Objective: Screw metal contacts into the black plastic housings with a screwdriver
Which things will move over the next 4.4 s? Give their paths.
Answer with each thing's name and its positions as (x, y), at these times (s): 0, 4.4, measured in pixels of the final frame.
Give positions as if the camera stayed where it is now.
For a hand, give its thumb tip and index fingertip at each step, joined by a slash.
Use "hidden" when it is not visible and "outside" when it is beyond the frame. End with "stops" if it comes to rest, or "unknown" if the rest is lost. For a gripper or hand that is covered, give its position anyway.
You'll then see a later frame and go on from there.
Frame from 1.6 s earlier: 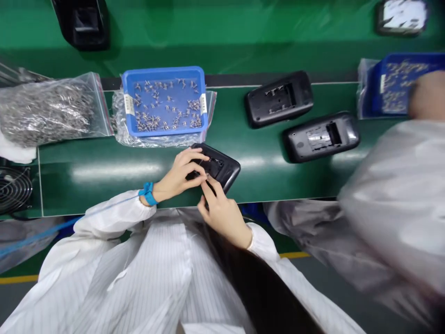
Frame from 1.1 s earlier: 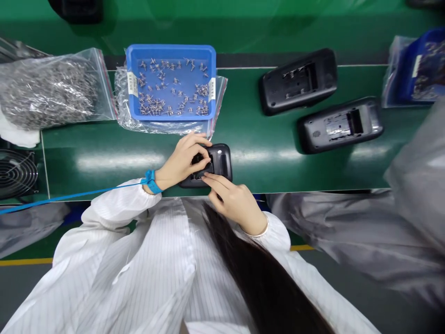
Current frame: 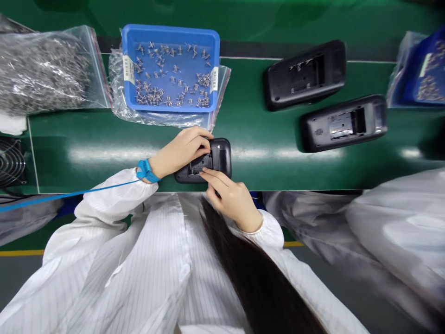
right hand: (210, 185)/(199, 173) (166, 77)/(171, 78)

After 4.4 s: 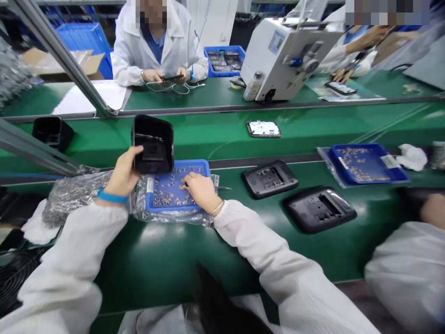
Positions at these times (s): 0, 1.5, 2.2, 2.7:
black plastic housing: (321, 209) (277, 229) (232, 265) (232, 264)
black-handled screwdriver: hidden (267, 260) (231, 312) (231, 314)
right hand: (183, 186)/(186, 185) (264, 253)/(259, 237) (227, 297)/(212, 278) (225, 298)/(212, 279)

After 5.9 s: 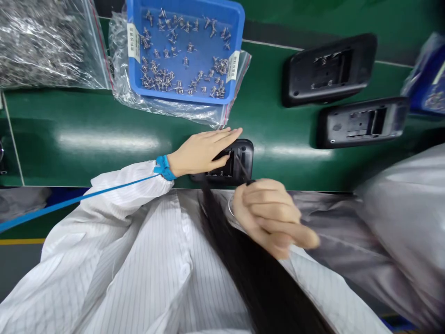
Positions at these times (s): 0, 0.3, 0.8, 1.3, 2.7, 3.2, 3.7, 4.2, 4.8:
black plastic housing: (362, 122) (362, 122) (362, 122) (362, 122) (276, 126) (222, 157) stops
black-handled screwdriver: (247, 178) (275, 190) (301, 177) (255, 155) hidden (220, 191) stops
left hand: (226, 155)/(241, 131) (228, 152)/(242, 132) (228, 196)/(238, 161) outside (243, 153)/(232, 139) (225, 163)/(224, 162) (231, 153)/(228, 151) (235, 147)/(233, 148) (233, 153)/(231, 152)
right hand: (226, 208)/(214, 194) (351, 265)/(314, 250) (346, 211)/(322, 215) (230, 134)/(233, 144) (292, 140)/(289, 131) (213, 182)/(207, 166) stops

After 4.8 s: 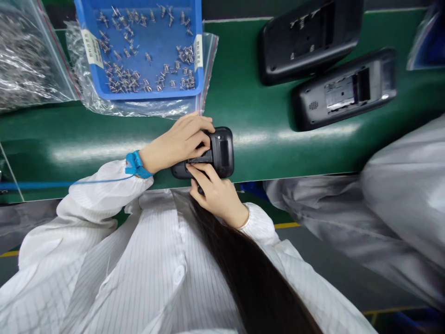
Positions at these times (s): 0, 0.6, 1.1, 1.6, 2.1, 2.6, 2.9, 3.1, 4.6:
left hand: (207, 147)/(207, 147) (204, 145)/(202, 146) (206, 138)/(205, 138) (204, 142)/(202, 140) (204, 140)/(204, 140) (201, 140)/(202, 141) (203, 139)/(208, 129) (205, 139)/(214, 119) (207, 142)/(216, 115)

